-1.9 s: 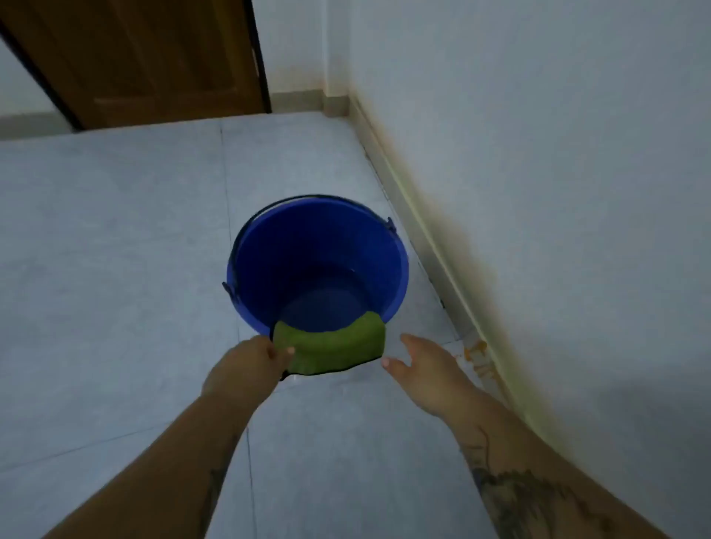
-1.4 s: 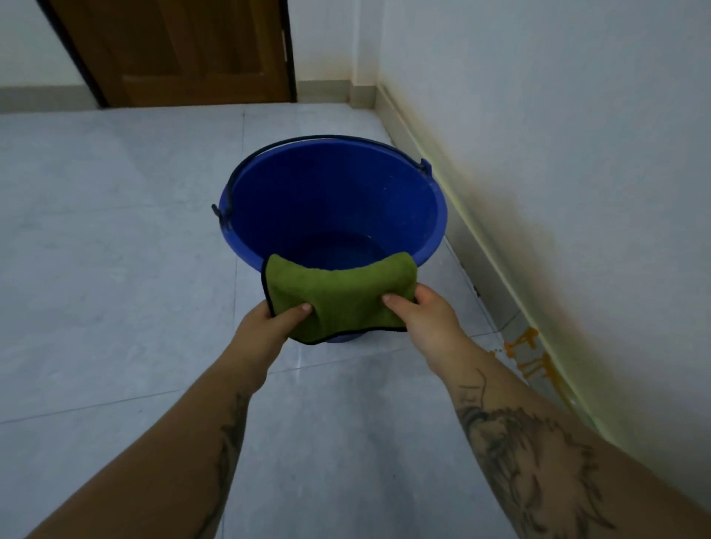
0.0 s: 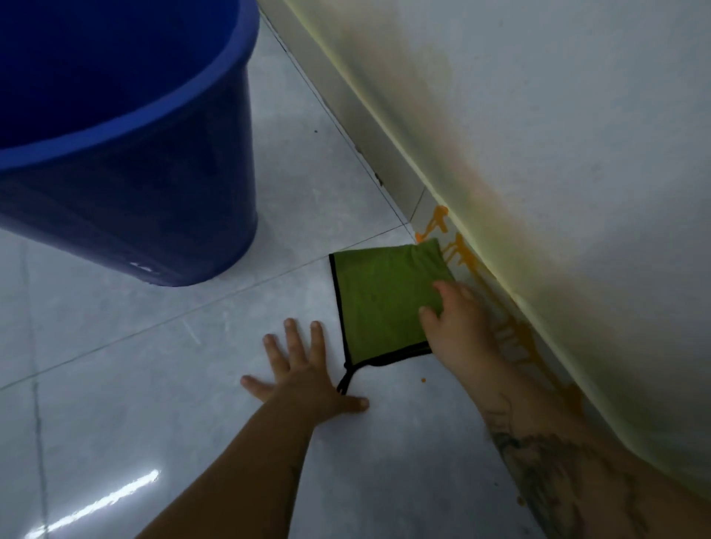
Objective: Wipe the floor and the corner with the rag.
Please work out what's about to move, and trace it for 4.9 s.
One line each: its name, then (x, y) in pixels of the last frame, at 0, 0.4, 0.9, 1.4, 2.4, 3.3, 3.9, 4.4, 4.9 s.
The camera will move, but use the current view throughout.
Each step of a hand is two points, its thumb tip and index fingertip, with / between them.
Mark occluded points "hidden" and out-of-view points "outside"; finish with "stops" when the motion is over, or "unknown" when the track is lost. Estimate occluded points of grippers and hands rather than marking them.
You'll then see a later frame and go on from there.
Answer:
green rag with black trim: (392, 302) (386, 306) (395, 296) (386, 254) (451, 357) (479, 442) (527, 500) outside outside
left hand: (371, 404)/(313, 321) (370, 417)/(312, 320) (370, 420)/(314, 320) (370, 419)/(316, 319) (373, 417)/(317, 319) (412, 496)/(356, 371) (413, 506)/(363, 372) outside/(419, 436) outside/(420, 435)
right hand: (422, 306)/(437, 280) (347, 307)/(361, 266) (359, 281)/(380, 258) (343, 252)/(359, 217) (407, 334)/(432, 303) (420, 415)/(463, 375) (473, 444)/(528, 437) outside outside

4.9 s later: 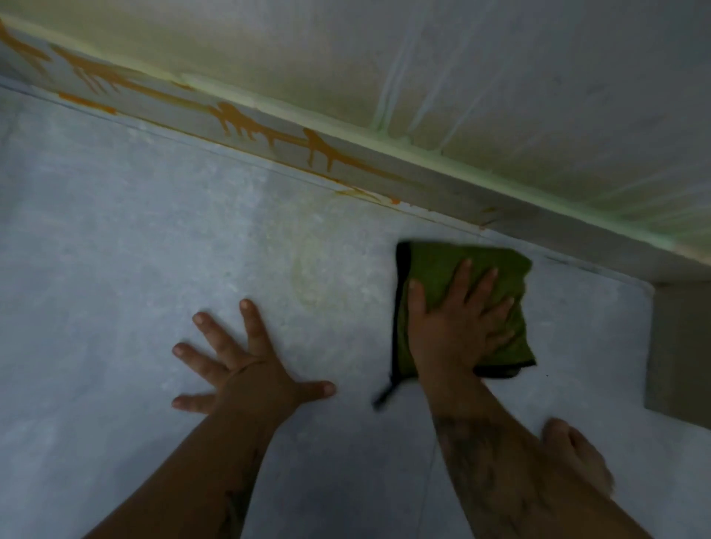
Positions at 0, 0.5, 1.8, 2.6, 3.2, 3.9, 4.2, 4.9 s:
green rag with black trim: (463, 309) (391, 351) (365, 297) (346, 299) (497, 427) (429, 392) (460, 255) (519, 352)
right hand: (416, 280)/(471, 262) (362, 362)/(369, 333) (327, 328)/(353, 275) (324, 327)/(319, 297) (476, 442)/(513, 423) (406, 414)/(440, 378) (424, 276)/(460, 260) (501, 361)/(535, 337)

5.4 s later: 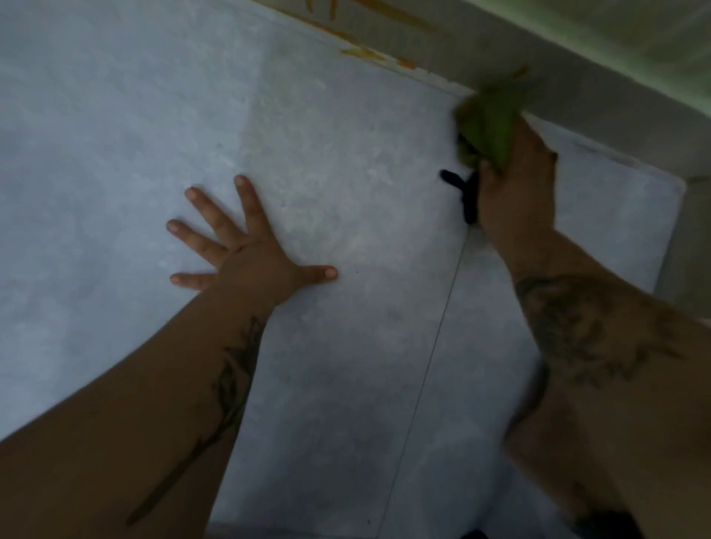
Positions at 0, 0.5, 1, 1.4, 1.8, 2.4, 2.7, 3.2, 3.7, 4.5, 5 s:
green rag with black trim: (491, 139) (341, 338) (380, 319) (433, 129) (204, 229) (200, 197) (321, 96) outside outside outside outside
left hand: (346, 274)/(240, 172) (345, 272)/(238, 173) (322, 216)/(234, 174) (146, 204)/(45, 168) (135, 227)/(2, 155) (131, 223)/outside (113, 215)/outside (58, 208)/outside (60, 209)/outside (54, 207)/outside (44, 201)/outside
right hand: (486, 160)/(505, 128) (328, 370)/(326, 323) (360, 354)/(383, 307) (423, 160)/(445, 120) (198, 272)/(175, 210) (183, 252)/(183, 170) (312, 125)/(328, 66) (165, 50)/outside (34, 19)/outside outside outside

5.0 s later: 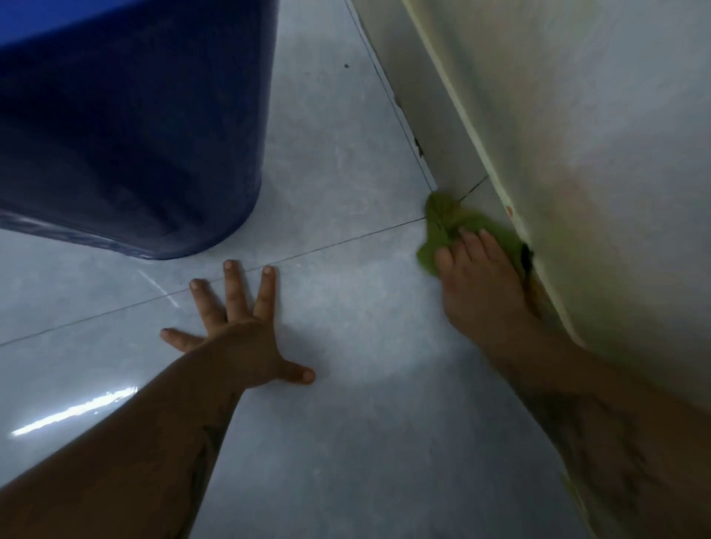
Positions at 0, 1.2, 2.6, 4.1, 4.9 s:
green rag with black trim: (467, 236) (475, 266) (495, 316) (584, 537) outside
left hand: (327, 385)/(268, 262) (328, 384)/(269, 262) (410, 470)/(349, 339) outside/(419, 427) outside/(426, 425)
right hand: (457, 279)/(457, 267) (470, 295)/(468, 275) (490, 341)/(480, 293) outside/(571, 521) (562, 509)/(551, 513)

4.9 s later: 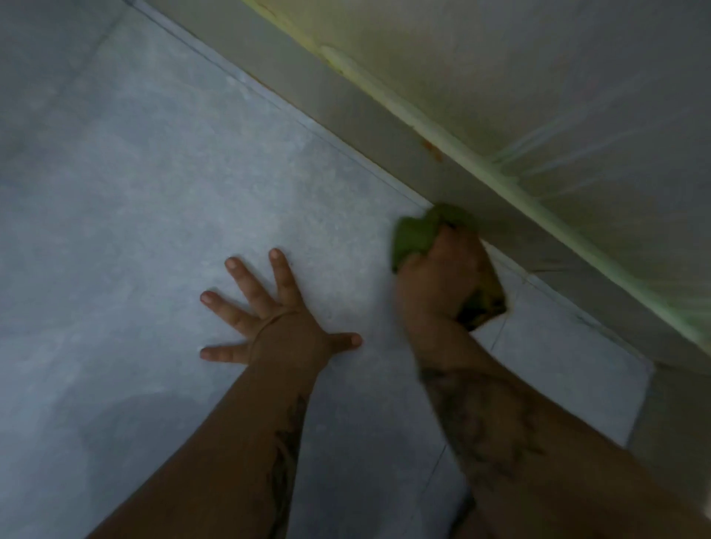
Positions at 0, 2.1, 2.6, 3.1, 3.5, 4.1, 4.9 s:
green rag with black trim: (447, 256) hidden hidden outside outside (344, 76) (525, 232)
left hand: (371, 340)/(268, 245) (350, 332)/(275, 246) (361, 330)/(267, 245) (241, 279)/(106, 191) (235, 277)/(92, 190) (236, 277)/(101, 190) (379, 352)/(353, 268)

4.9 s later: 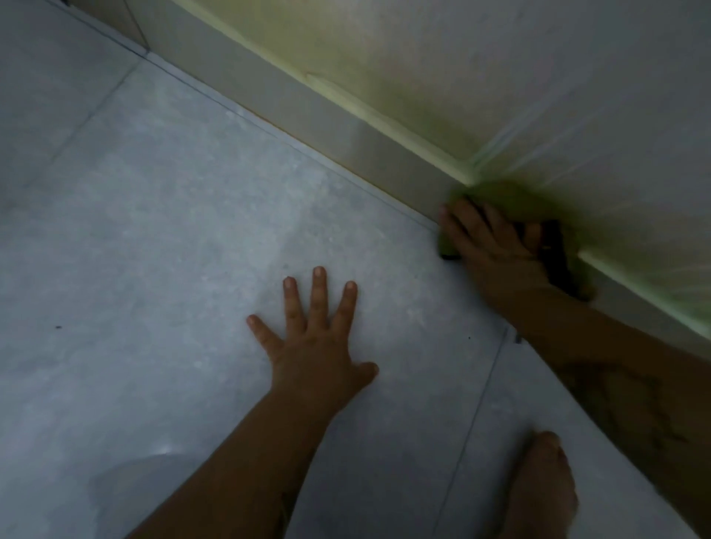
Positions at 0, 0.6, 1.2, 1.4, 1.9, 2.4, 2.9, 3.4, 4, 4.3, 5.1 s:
green rag with black trim: (514, 233) (538, 253) (462, 280) (400, 307) (392, 246) (466, 360) (318, 288) (65, 263) (63, 214) (273, 323) (121, 77)
left hand: (380, 363)/(349, 277) (376, 326)/(339, 242) (319, 310)/(294, 249) (316, 307)/(291, 250) (308, 297)/(283, 243) (110, 279)/(74, 223) (7, 328)/outside outside outside (12, 331)/outside (35, 329)/outside
right hand: (476, 242)/(445, 201) (533, 254)/(509, 250) (414, 257)/(465, 254) (359, 339)/(383, 301) (339, 252)/(376, 235) (421, 348)/(469, 344) (296, 345)/(307, 302) (63, 335)/(51, 289) (45, 290)/(40, 229) (266, 378)/(261, 352) (101, 113)/(118, 93)

